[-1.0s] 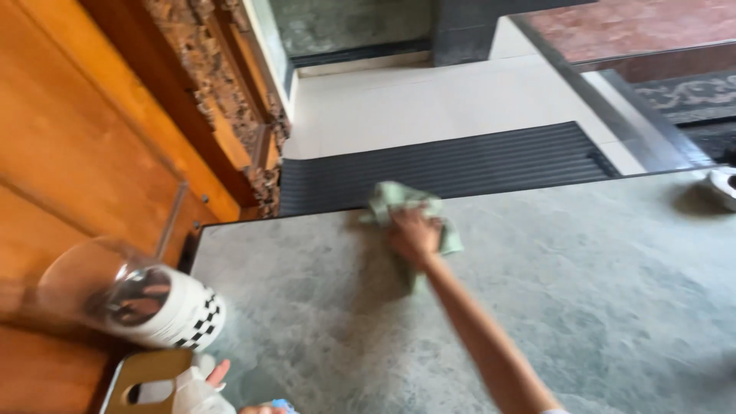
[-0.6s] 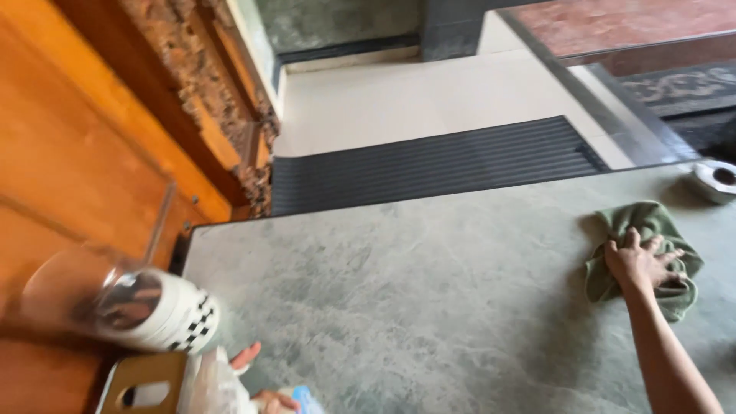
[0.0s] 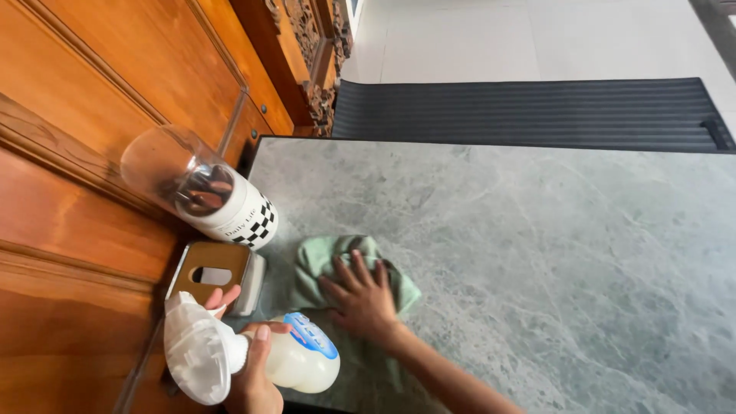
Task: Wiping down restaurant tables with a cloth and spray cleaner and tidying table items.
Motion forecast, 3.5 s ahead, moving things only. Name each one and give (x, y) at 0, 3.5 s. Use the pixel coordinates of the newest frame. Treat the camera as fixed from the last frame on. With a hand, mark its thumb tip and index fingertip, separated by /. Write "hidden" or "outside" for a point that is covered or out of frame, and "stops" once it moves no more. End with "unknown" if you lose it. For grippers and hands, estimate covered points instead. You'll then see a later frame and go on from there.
green cleaning cloth: (351, 279) outside
spray bottle with blue label: (262, 353) (333, 326)
left hand: (265, 331)/(207, 294) (353, 344)/(315, 311)
right hand: (338, 311)/(333, 272) outside

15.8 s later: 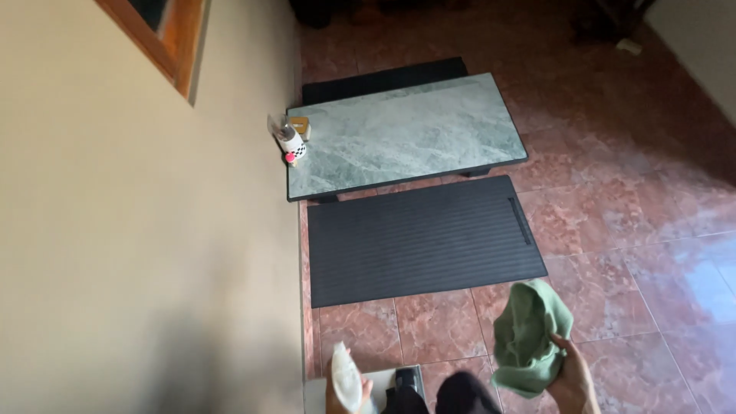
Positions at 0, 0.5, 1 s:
green cleaning cloth: (530, 338) (539, 264) (484, 183)
right hand: (556, 337)/(541, 331) (554, 257)/(542, 259) (489, 180)/(490, 173)

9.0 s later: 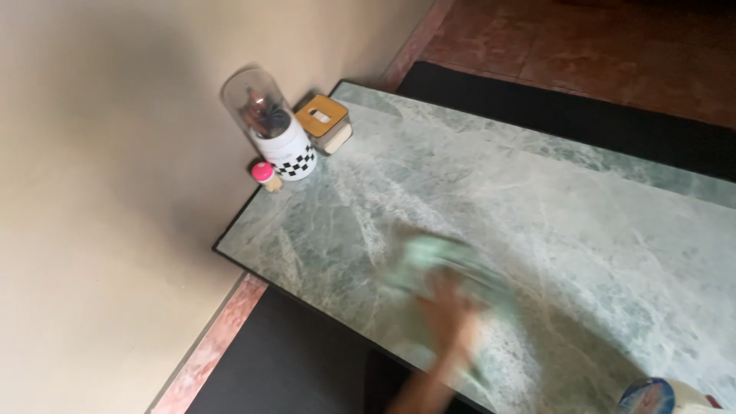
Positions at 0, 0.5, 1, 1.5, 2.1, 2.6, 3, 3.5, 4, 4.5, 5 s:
green cleaning cloth: (446, 293) (422, 309) (430, 277) (505, 297) (333, 251) (546, 210) (338, 200) (364, 229) (441, 235) (393, 229) (393, 229)
tissue box with wooden lid: (325, 123) (325, 123) (325, 123) (325, 123) (325, 123) (325, 123) (325, 123) (325, 123) (325, 123) (325, 123) (364, 106)
left hand: (426, 283)/(458, 262) (391, 294)/(372, 287) (459, 288)/(440, 258) (466, 311)/(467, 288) (265, 265)/(257, 254) (280, 219)/(257, 206) (288, 233)/(269, 220) (285, 232)/(265, 221) (284, 232)/(265, 222) (285, 238)/(273, 231) (283, 241)/(272, 233)

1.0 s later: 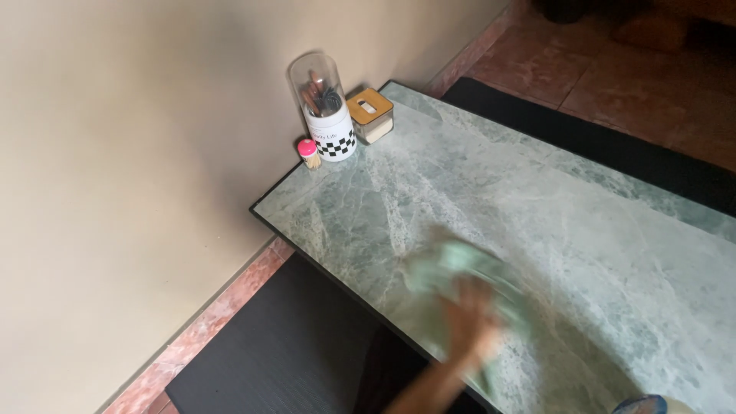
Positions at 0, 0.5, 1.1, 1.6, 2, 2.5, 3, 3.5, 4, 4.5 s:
green cleaning cloth: (466, 294) (542, 330) (374, 251) (599, 252) (388, 203) (408, 235) (482, 256) (434, 241) stops
tissue box with wooden lid: (370, 114) (370, 114) (370, 114) (370, 114) (370, 114) (370, 114) (370, 114) (370, 114) (425, 115) (550, 199)
left hand: (491, 313)/(478, 279) (499, 335)/(503, 313) (309, 251)/(304, 239) (328, 212)/(310, 196) (333, 226)/(318, 211) (330, 225)/(313, 211) (329, 224)/(314, 212) (328, 230)/(317, 222) stops

